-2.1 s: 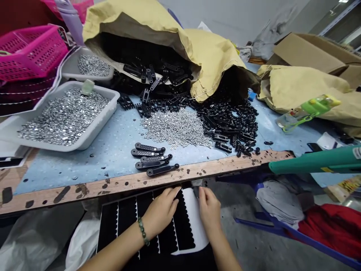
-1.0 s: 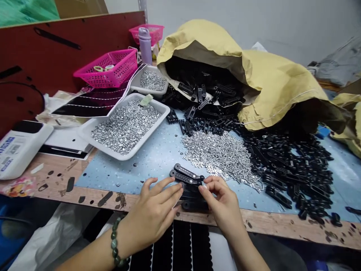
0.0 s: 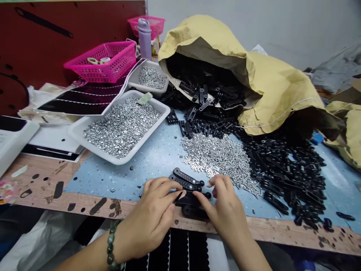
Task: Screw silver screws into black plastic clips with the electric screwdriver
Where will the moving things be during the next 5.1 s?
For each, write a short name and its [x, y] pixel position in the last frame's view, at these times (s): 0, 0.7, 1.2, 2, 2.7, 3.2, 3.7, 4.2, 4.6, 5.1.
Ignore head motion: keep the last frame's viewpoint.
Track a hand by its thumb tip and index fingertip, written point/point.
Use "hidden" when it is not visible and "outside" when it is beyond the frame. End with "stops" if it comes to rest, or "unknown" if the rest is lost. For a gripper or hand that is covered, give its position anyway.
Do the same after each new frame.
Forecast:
left hand: [172, 203]/[188, 196] [165, 193]/[180, 183] [153, 189]/[173, 187] [162, 200]/[178, 185] [165, 199]/[181, 186] [165, 199]/[180, 186] [173, 178]/[186, 163] [165, 187]/[182, 174] [169, 187]/[185, 174] [192, 215]/[192, 173]
right hand: [198, 191]/[205, 191] [209, 191]/[204, 187] [186, 209]/[186, 183] [185, 180]/[182, 183] [185, 181]/[185, 184] [186, 182]/[190, 179] [193, 178]/[190, 179] [189, 171]/[188, 174] [189, 172]/[189, 173] [203, 207]/[212, 189]

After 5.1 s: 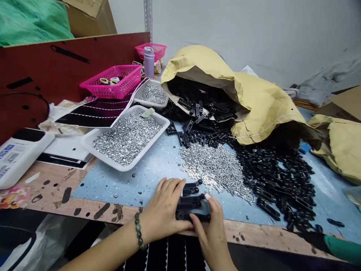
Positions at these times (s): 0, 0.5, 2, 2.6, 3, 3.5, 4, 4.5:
black plastic clip: [190, 191] [190, 200] hidden hidden hidden hidden hidden hidden
black plastic clip: hidden hidden [222, 216] [223, 182] [221, 195] [201, 208] [196, 187] [204, 197]
left hand: [190, 221]/[190, 181] [186, 210]/[190, 189] [230, 226]/[230, 214] [237, 186]/[226, 187] [223, 199]/[219, 198] [203, 207]/[194, 213] [199, 189]/[200, 191] [203, 196]/[204, 199]
right hand: [200, 213]/[208, 195] [191, 207]/[194, 186] [261, 176]/[259, 167] [257, 189]/[253, 185] [242, 203]/[232, 198] [216, 206]/[214, 201] [213, 201]/[213, 197] [213, 206]/[207, 202]

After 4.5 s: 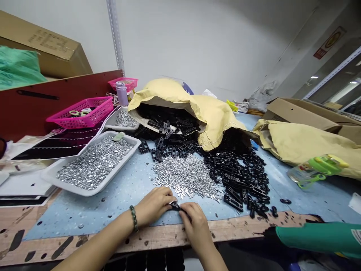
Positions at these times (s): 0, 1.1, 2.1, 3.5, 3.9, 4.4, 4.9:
black plastic clip: [174, 205] [162, 216] stops
black plastic clip: hidden [171, 188] [159, 180] [169, 206] [165, 207] stops
black plastic clip: hidden hidden hidden hidden [153, 162] [161, 164] [163, 167]
left hand: [174, 205]/[175, 207] [178, 191]/[173, 197] [161, 181]/[159, 185] [165, 199]/[171, 199] [158, 154]/[157, 155] [168, 164]/[167, 166] [167, 168]/[166, 172]
right hand: [183, 212]/[177, 210] [220, 179]/[218, 177] [181, 202]/[179, 198] [167, 163]/[168, 160] [180, 159]/[178, 152] [206, 159]/[204, 156] [183, 160]/[177, 162]

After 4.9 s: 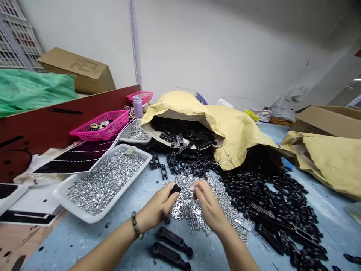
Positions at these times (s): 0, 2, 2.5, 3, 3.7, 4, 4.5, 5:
black plastic clip: [174, 192] hidden hidden hidden [184, 217] [178, 226] [184, 234] [184, 232]

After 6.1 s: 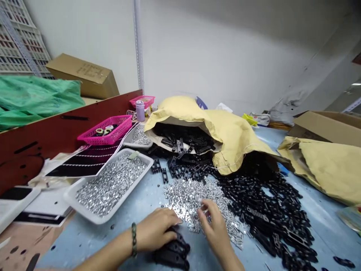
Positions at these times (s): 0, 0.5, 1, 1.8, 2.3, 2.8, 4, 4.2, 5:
black plastic clip: [178, 237] hidden hidden [169, 229] [180, 229] [170, 248] stops
black plastic clip: hidden hidden hidden hidden hidden [160, 212] [172, 231] [166, 229] [176, 217]
left hand: [179, 229]/[185, 225] [179, 150]/[180, 145] [180, 132]/[174, 127] [179, 153]/[180, 145] [176, 226]/[183, 191] [168, 214]/[168, 220] [173, 231]/[168, 234] [170, 229]/[165, 233] [178, 219]/[179, 222]
right hand: [199, 207]/[197, 200] [196, 135]/[204, 135] [187, 131]/[193, 128] [192, 155]/[204, 142] [190, 218]/[187, 194] [234, 193]/[232, 191] [185, 244]/[181, 230] [193, 238]/[187, 231] [186, 234]/[184, 235]

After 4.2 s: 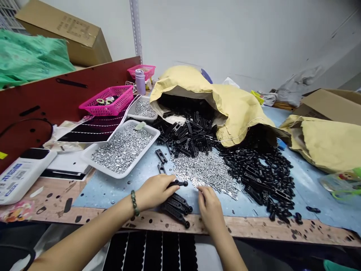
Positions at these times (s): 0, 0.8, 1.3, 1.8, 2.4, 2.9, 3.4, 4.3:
black plastic clip: [177, 184] [187, 174] [186, 184] stops
black plastic clip: hidden hidden hidden hidden [190, 158] [192, 167] [182, 167] [185, 175]
left hand: [180, 185]/[175, 188] [185, 178]/[186, 181] [181, 186]/[186, 189] [184, 163]/[186, 163] [196, 160]/[193, 162] [199, 172]/[193, 172] [181, 169]/[180, 172] [187, 176]/[186, 179]
right hand: [198, 192]/[192, 188] [191, 190]/[190, 191] [194, 196]/[188, 193] [196, 153]/[195, 149] [231, 167]/[226, 164] [199, 169]/[200, 170] [192, 185]/[185, 184] [199, 188]/[190, 185]

